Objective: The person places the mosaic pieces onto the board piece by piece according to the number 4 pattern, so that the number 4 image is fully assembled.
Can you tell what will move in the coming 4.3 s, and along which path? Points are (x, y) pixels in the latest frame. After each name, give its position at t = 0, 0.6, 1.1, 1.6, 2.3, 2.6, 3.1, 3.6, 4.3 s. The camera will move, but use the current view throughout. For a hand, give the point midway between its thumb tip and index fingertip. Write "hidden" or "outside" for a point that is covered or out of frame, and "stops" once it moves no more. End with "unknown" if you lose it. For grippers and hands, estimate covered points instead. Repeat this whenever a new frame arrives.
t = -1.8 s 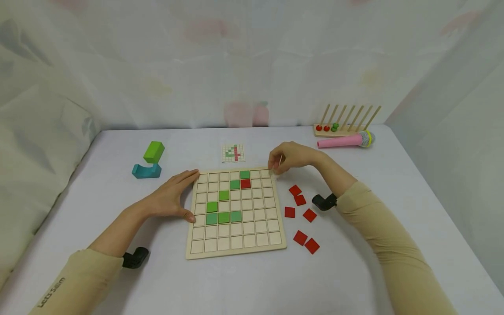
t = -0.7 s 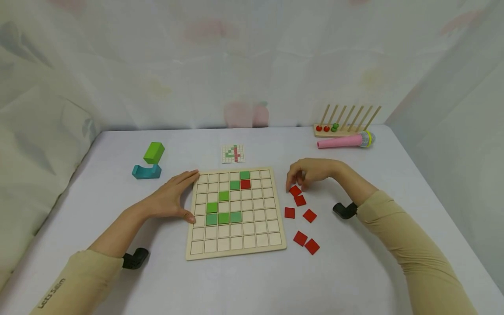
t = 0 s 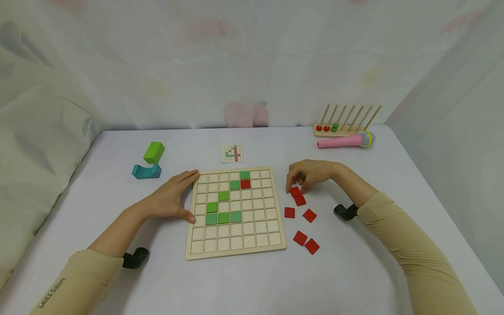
red square tile: (295, 192) (295, 188) (291, 184) (278, 176) (259, 181) (252, 184) (246, 190) stops
right hand: (290, 193) (291, 189) (286, 182) (271, 175) (251, 179) (245, 181) (239, 186) (240, 191) (240, 192)

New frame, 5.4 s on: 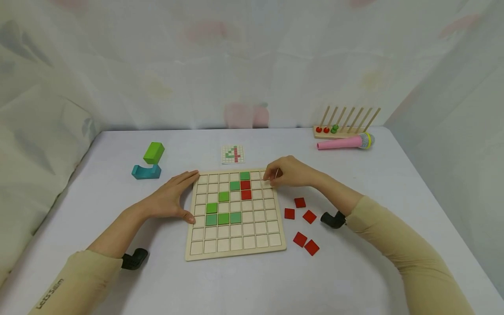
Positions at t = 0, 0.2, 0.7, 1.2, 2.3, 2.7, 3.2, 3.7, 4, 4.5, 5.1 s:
red square tile: (300, 203) (300, 203) (300, 203) (300, 203) (299, 201) (299, 197) (291, 188) (275, 184) (265, 187) (252, 194) (247, 203)
right hand: (263, 184) (272, 187) (292, 196) (295, 201) (294, 203) (294, 197) (283, 188) (268, 183) (257, 185) (245, 191) (239, 200)

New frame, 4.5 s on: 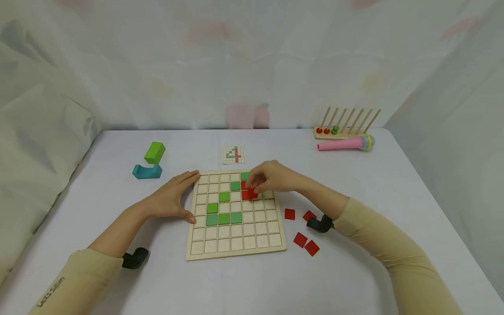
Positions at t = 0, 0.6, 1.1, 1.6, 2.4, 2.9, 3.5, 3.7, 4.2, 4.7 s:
red square tile: (253, 194) (247, 203) stops
right hand: (246, 191) (240, 200) (241, 203) (241, 203) (242, 201) (262, 199) (283, 209) (284, 211) stops

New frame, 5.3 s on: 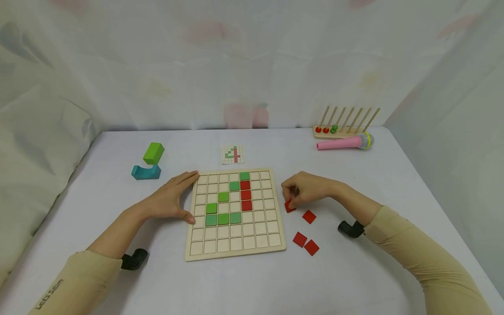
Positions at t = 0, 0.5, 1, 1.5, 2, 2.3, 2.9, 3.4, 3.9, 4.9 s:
red square tile: (290, 207) (284, 200) (271, 197) (258, 202) (248, 210) (248, 214) stops
right hand: (285, 206) (277, 200) (263, 196) (250, 201) (242, 207) (241, 210) (242, 214) (241, 213) (253, 206) (294, 204)

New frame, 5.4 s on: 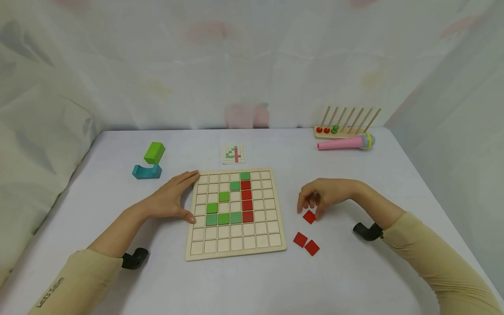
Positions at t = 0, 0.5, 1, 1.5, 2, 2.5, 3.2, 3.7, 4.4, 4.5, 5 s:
red square tile: (310, 217) (310, 217) (308, 217) (309, 215) (297, 207) (279, 211) (257, 218) (249, 225) stops
right hand: (303, 217) (302, 220) (302, 220) (302, 216) (290, 208) (272, 211) (251, 214) (244, 221) stops

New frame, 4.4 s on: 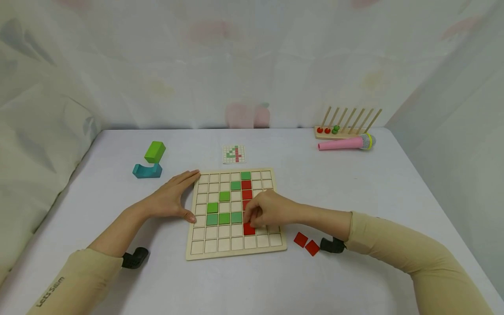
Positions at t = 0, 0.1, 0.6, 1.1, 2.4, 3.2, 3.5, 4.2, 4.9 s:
red square tile: (301, 239) (301, 239) (301, 239) (301, 239) (301, 239) (301, 239) (300, 236) (294, 223) (271, 221)
right hand: (244, 225) (244, 225) (244, 224) (252, 219) (295, 235) (295, 241) (295, 238) (289, 222) (263, 222)

